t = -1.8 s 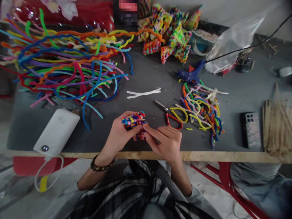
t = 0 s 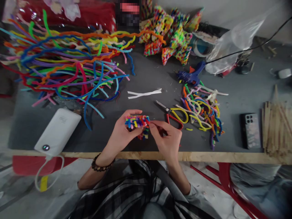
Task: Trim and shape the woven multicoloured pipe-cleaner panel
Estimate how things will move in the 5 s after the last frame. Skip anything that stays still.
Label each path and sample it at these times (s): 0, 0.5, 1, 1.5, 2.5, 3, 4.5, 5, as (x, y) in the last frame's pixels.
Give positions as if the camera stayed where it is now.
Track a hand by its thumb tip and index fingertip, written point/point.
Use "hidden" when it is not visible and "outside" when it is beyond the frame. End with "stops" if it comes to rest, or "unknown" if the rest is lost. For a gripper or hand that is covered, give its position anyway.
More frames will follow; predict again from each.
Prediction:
left hand: (145, 127)/(142, 113) (144, 130)/(142, 113) (145, 127)/(141, 113) (144, 126)/(142, 116) (143, 129)/(143, 115) (143, 131)/(145, 114) (144, 126)/(140, 113) (144, 125)/(137, 109)
right hand: (151, 125)/(148, 124) (148, 127)/(147, 126) (150, 124)/(148, 123) (150, 126)/(147, 125) (148, 128)/(147, 128) (149, 128)/(147, 125) (150, 128)/(147, 126) (148, 130)/(144, 126)

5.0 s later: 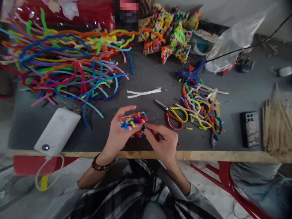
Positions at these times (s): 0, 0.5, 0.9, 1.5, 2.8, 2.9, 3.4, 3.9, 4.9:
woven multicoloured pipe-cleaner panel: (135, 123) (136, 120) (141, 122) (142, 124) (138, 117) (141, 118) (141, 123) (139, 123) (134, 124)
left hand: (143, 125)/(136, 108) (142, 122)/(140, 112) (145, 124)/(145, 116) (142, 128)/(142, 111) (142, 120)/(138, 114) (143, 121)/(138, 115) (145, 127)/(133, 122) (142, 127)/(132, 120) (143, 127)/(136, 120)
right hand: (147, 129)/(144, 125) (152, 123)/(148, 123) (150, 123)/(148, 126) (147, 127)/(147, 128) (151, 123)/(149, 123) (150, 124)/(149, 122) (151, 126)/(148, 125) (143, 134)/(142, 132) (144, 125)/(144, 123)

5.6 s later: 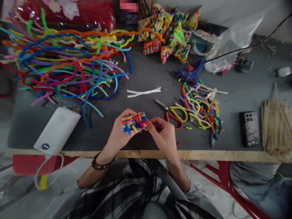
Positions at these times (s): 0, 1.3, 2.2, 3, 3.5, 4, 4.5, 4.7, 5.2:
woven multicoloured pipe-cleaner panel: (135, 123) (140, 109) (144, 106) (140, 104) (140, 106) (141, 107) (141, 106) (145, 105) (135, 99)
left hand: (143, 128)/(137, 120) (144, 114)/(142, 106) (141, 112)/(141, 104) (142, 105)/(142, 108) (144, 111)/(143, 105) (141, 110)/(137, 115) (142, 111)/(138, 114) (143, 110)/(139, 112) (141, 103)/(138, 100)
right hand: (147, 123)/(146, 127) (149, 122)/(143, 116) (145, 109)/(151, 114) (146, 106)/(146, 109) (145, 107)/(145, 110) (144, 108)/(145, 110) (145, 106)/(146, 110) (145, 104)/(155, 113) (148, 102)/(145, 104)

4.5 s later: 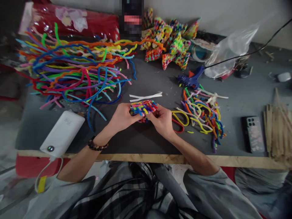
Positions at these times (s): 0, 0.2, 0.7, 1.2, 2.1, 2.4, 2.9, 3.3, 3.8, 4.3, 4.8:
woven multicoloured pipe-cleaner panel: (143, 109) (147, 109) (137, 104) (137, 106) (136, 104) (134, 103) (136, 105) (134, 102) (141, 113) (143, 109) (148, 113)
left hand: (144, 115)/(140, 117) (145, 114)/(141, 115) (144, 108)/(141, 104) (144, 110)/(139, 110) (141, 109)/(138, 111) (136, 101)/(138, 105) (140, 105)/(138, 110) (140, 102)/(140, 109) (148, 120)/(147, 116) (148, 122)/(148, 116) (150, 129)/(151, 121)
right hand: (147, 110)/(148, 114) (148, 108)/(157, 116) (151, 106)/(147, 108) (147, 109)/(146, 109) (145, 113)/(140, 108) (144, 113)/(140, 108) (137, 123)/(137, 114) (144, 120)/(140, 109) (148, 100)/(150, 105) (149, 97)/(153, 106) (154, 93)/(155, 103)

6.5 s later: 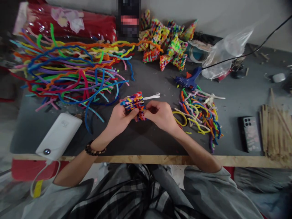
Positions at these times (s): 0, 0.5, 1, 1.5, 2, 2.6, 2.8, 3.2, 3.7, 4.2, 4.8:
woven multicoloured pipe-cleaner panel: (135, 105) (136, 106) (138, 107) (137, 105) (133, 107) (140, 110) (138, 109) (133, 108) (134, 113) (135, 107) (139, 109)
left hand: (141, 109)/(138, 105) (140, 108)/(136, 104) (139, 108)/(137, 104) (139, 109)/(136, 105) (143, 112)/(135, 107) (143, 115)/(136, 108) (142, 112)/(134, 107) (141, 111)/(133, 108) (142, 115)/(135, 109) (141, 110)/(135, 104) (141, 111)/(135, 110)
right hand: (145, 112)/(146, 115) (143, 110)/(143, 108) (143, 110)/(143, 109) (146, 109)/(144, 109) (145, 111)/(146, 114) (144, 110)/(146, 114) (147, 105)/(145, 107) (145, 106)/(142, 105) (148, 107)/(142, 109) (145, 107)/(143, 107) (145, 108)/(143, 107)

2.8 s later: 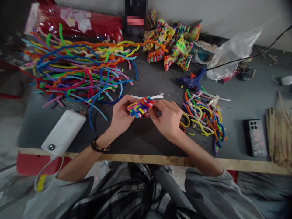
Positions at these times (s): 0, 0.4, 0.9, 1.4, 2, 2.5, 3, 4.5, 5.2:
woven multicoloured pipe-cleaner panel: (141, 108) (136, 107) (137, 112) (139, 106) (142, 108) (141, 107) (133, 105) (131, 105) (137, 110)
right hand: (151, 104)/(149, 106) (149, 105)/(146, 104) (152, 107)/(146, 108) (148, 106)/(146, 107) (148, 108)/(146, 106) (147, 106)/(146, 106) (146, 109)/(147, 110) (143, 111)/(146, 111) (146, 111)/(147, 113)

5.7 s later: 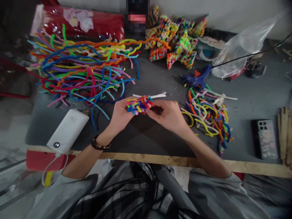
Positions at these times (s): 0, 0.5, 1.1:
woven multicoloured pipe-cleaner panel: (140, 105) (146, 113) (139, 100)

